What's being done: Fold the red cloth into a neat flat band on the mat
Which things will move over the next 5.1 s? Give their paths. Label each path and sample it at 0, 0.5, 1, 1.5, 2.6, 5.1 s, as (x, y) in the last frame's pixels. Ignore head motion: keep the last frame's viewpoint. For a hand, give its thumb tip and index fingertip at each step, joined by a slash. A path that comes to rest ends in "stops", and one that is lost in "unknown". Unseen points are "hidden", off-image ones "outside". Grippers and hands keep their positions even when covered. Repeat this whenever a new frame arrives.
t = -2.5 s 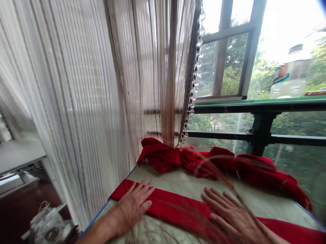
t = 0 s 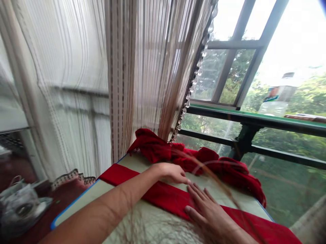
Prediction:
long folded red cloth: (176, 201) (183, 200) (182, 202) (182, 201) (180, 200) (175, 199)
left hand: (191, 184)/(187, 183) (194, 219)/(195, 190) (181, 214)/(184, 185) (184, 214)/(183, 185) (190, 213)/(191, 188) (176, 191)/(178, 181)
right hand: (184, 209)/(185, 186) (185, 210)/(184, 184) (191, 198)/(188, 179) (191, 203)/(189, 185) (184, 202)/(184, 180) unknown

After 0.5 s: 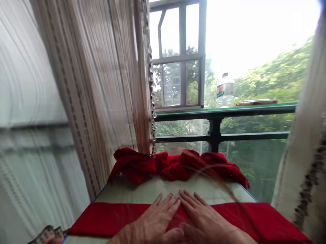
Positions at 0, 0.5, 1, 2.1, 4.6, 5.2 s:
long folded red cloth: (176, 220) (176, 221) (175, 220) (173, 221) (167, 222) (172, 222)
left hand: (187, 241)/(185, 202) (177, 238)/(175, 200) (178, 238)/(173, 200) (183, 234)/(181, 202) (166, 212)/(168, 197) (176, 242)/(175, 201)
right hand: (180, 231)/(175, 198) (183, 213)/(178, 191) (184, 220)/(180, 197) (177, 221)/(174, 194) unknown

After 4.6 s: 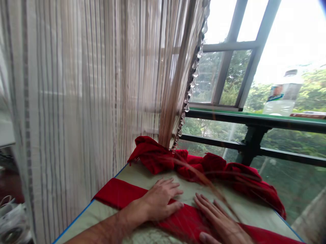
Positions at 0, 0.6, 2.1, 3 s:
long folded red cloth: (182, 219) (189, 221) (186, 220) (191, 222)
left hand: (184, 210)/(185, 195) outside/(194, 201) (188, 242)/(191, 205) (188, 241)/(191, 203)

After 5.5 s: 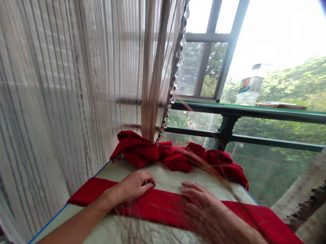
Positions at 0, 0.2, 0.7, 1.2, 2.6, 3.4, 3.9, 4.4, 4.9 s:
left hand: (152, 186)/(154, 188) (153, 187)/(154, 188) (154, 189)/(154, 191) (163, 196)/(166, 198) (169, 207)/(181, 198) (165, 201)/(175, 201) (171, 206)/(179, 197) (175, 223)/(179, 195) (174, 225)/(179, 195)
right hand: (186, 203)/(180, 194) (188, 200)/(181, 195) (191, 198)/(183, 196) (187, 196)/(199, 209) (188, 217)/(198, 231) (188, 215)/(204, 225) (187, 213)/(209, 220) (188, 215)/(202, 230) (184, 220)/(201, 233)

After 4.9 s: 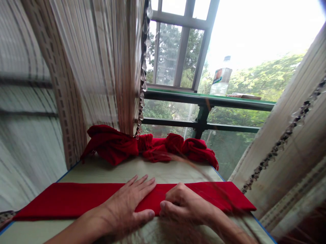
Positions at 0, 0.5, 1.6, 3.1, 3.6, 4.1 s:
long folded red cloth: (151, 199) (153, 197) (147, 198) (140, 202) (137, 201) (137, 200)
left hand: (153, 215)/(159, 185) (152, 204)/(157, 181) (153, 209)/(154, 180) (97, 192)/(99, 189) (99, 190)/(99, 187) (118, 174)/(121, 170)
right hand: (161, 210)/(176, 217) (162, 195)/(154, 179) (152, 209)/(150, 179) unknown

